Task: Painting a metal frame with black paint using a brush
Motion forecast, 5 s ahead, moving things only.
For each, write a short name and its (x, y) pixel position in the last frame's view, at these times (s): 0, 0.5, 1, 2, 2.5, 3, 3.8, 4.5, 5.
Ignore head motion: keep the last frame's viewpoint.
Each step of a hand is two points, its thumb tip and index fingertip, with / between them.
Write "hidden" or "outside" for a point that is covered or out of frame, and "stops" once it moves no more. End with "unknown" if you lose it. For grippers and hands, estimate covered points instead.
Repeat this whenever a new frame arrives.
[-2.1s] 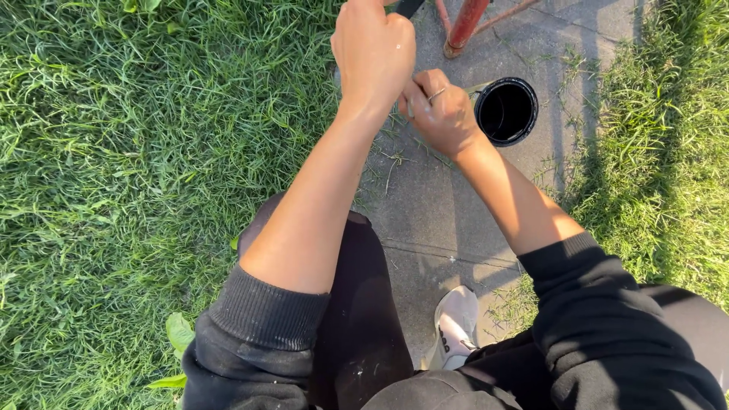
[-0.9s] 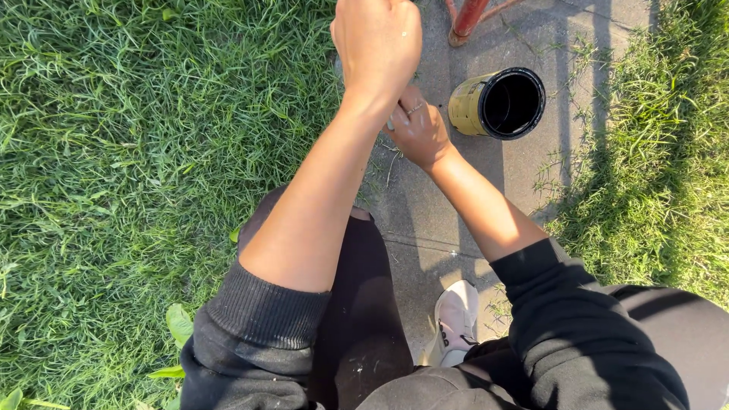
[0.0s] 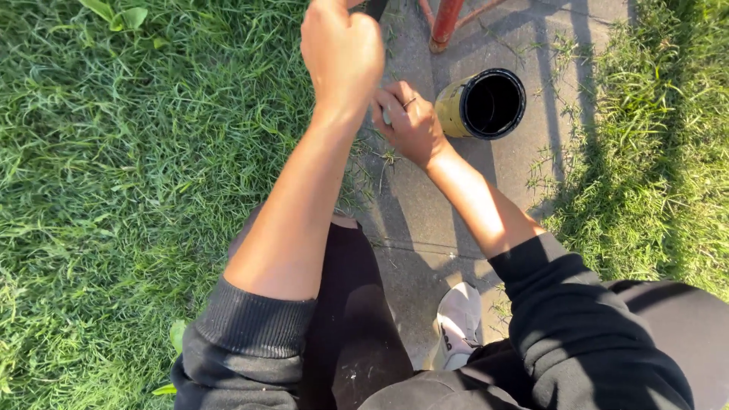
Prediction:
small paintbrush: (386, 115) (418, 38) (450, 28) (376, 82) (380, 87) (543, 82) (525, 82) (526, 105) (530, 115)
left hand: (355, 23)/(360, 7) (340, 30)/(333, 17) (335, 38)/(327, 16) (346, 22)/(343, 15) (346, 18)/outside (343, 16)/outside (331, 26)/outside (328, 26)/outside (342, 14)/outside
right hand: (383, 98)/(383, 95) (456, 25)/(426, 35) (491, 32)/(461, 34) (366, 75)/(372, 55) (372, 70)/(377, 51) (557, 78)/(563, 87) (533, 78)/(533, 76) (544, 106)/(545, 101) (553, 113)/(552, 110)

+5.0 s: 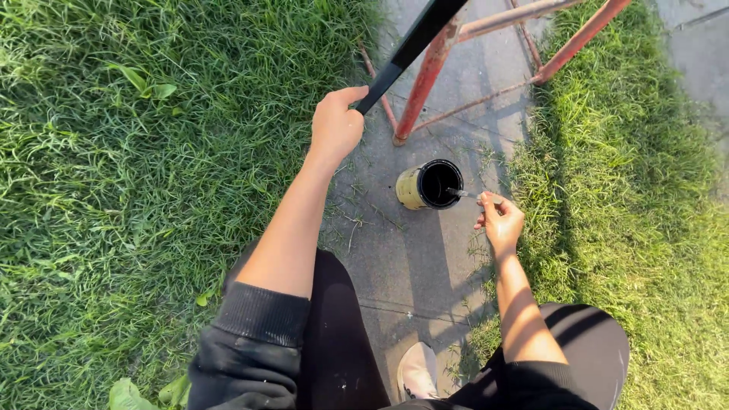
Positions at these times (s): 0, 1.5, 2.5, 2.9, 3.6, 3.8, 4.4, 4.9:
small paintbrush: (469, 196) (435, 93) (401, 126) (397, 116) (387, 129) (396, 115) (383, 147) (379, 146)
left hand: (349, 113)/(368, 85) (356, 103)/(359, 77) (351, 107)/(356, 96) (353, 107)/(358, 94) (358, 103)/(359, 88) (357, 104)/(359, 91) (360, 101)/(359, 103) (352, 96)/(357, 100)
right hand: (485, 195)/(484, 193) (439, 108)/(438, 96) (413, 137)/(414, 128) (410, 131)/(412, 122) (398, 141)/(398, 132) (407, 133)/(406, 126) (379, 143)/(373, 135) (381, 146)/(380, 142)

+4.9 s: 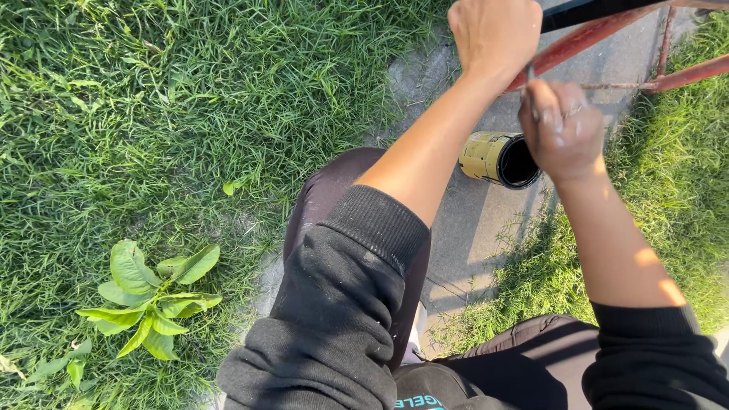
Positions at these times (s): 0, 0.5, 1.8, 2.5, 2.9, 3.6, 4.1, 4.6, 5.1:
small paintbrush: (532, 89) (560, 73) (542, 56) (592, 42) (566, 43) (615, 62) (646, 74) (721, 26) (636, 69)
right hand: (535, 90)/(538, 84) (557, 107)/(565, 93) (553, 66)/(557, 54) (587, 65)/(595, 55) (573, 57)/(580, 46) unknown

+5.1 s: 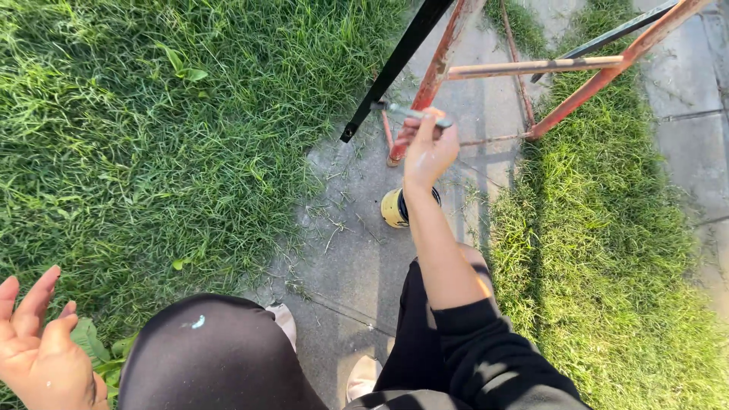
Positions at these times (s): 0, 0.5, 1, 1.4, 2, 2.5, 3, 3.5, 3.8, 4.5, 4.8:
yellow can of black paint: (399, 208) (399, 208) (399, 208) (399, 208) (406, 207) (353, 277) outside hidden hidden hidden hidden
small paintbrush: (410, 114) (422, 98) (571, 78) (482, 175) (451, 181) (412, 228) (447, 263) hidden hidden hidden hidden
left hand: (70, 315)/(14, 285) (49, 334)/outside (18, 354)/outside (249, 280)/(258, 220) (342, 297)/(347, 260) (308, 384)/(303, 349) outside unknown
right hand: (435, 112)/(428, 114) (446, 97)/(439, 103) (612, 113)/(601, 104) (420, 199)/(469, 162) (393, 212)/(445, 172) (335, 307)/(389, 217) outside/(347, 244) unknown

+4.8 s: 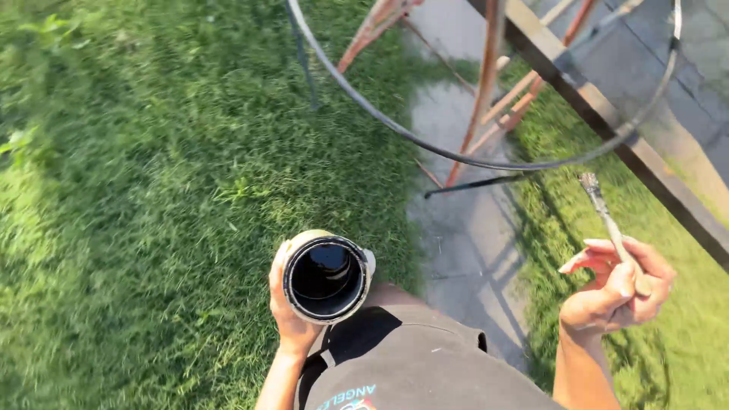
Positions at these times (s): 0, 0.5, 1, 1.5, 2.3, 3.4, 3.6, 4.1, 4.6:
yellow can of black paint: (325, 277) (349, 226) (350, 211) (404, 236) (421, 211) (429, 200) (432, 197) (434, 195) (433, 188)
small paintbrush: (612, 231) (638, 255) (584, 299) (584, 317) (471, 250) (432, 209) (434, 208) (443, 210) (440, 201)
left hand: (330, 302)/(281, 259) (369, 259)/(332, 201) (342, 223)/(341, 166) (392, 248)/(409, 193) (405, 221)/(431, 198) (422, 203)/(436, 181) (422, 205)/(436, 178) (416, 207)/(436, 176) (420, 202)/(435, 170)
right hand: (632, 268)/(623, 246) (665, 279)/(652, 273) (597, 330)/(600, 326) (600, 354)/(593, 347) (463, 267)/(470, 260) (430, 208)/(432, 209) (438, 209)/(438, 212) (449, 213)/(447, 214) (442, 204)/(440, 201)

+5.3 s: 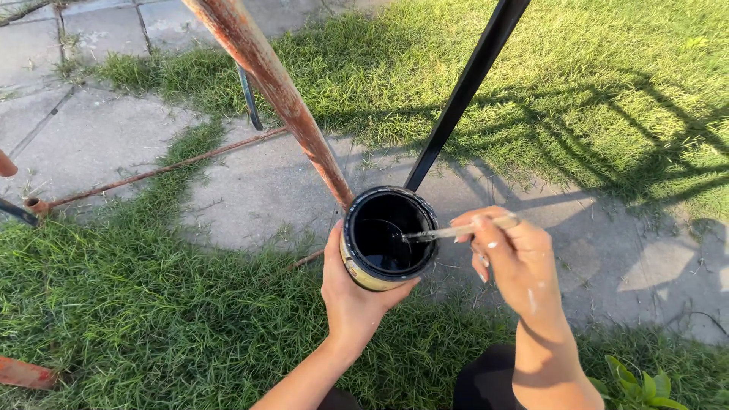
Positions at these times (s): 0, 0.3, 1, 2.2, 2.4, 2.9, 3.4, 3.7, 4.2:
yellow can of black paint: (388, 238) (390, 242) (372, 250) (346, 295) (342, 309) (351, 306) (353, 301) stops
small paintbrush: (453, 231) (470, 230) (530, 91) (466, 184) (533, 115) (530, 147) (531, 156) (496, 134) (481, 157)
left hand: (414, 280)/(340, 222) (413, 287)/(338, 225) (400, 294)/(322, 232) (382, 328)/(292, 267) (376, 342)/(291, 280) (385, 345)/(300, 277) stops
right hand: (480, 222)/(460, 228) (513, 225)/(484, 225) (524, 124)/(536, 105) (473, 207)/(477, 186) (525, 150)/(533, 130) (557, 168)/(540, 162) (531, 185)/(545, 166) (492, 160)/(498, 134) (476, 190)/(479, 168)

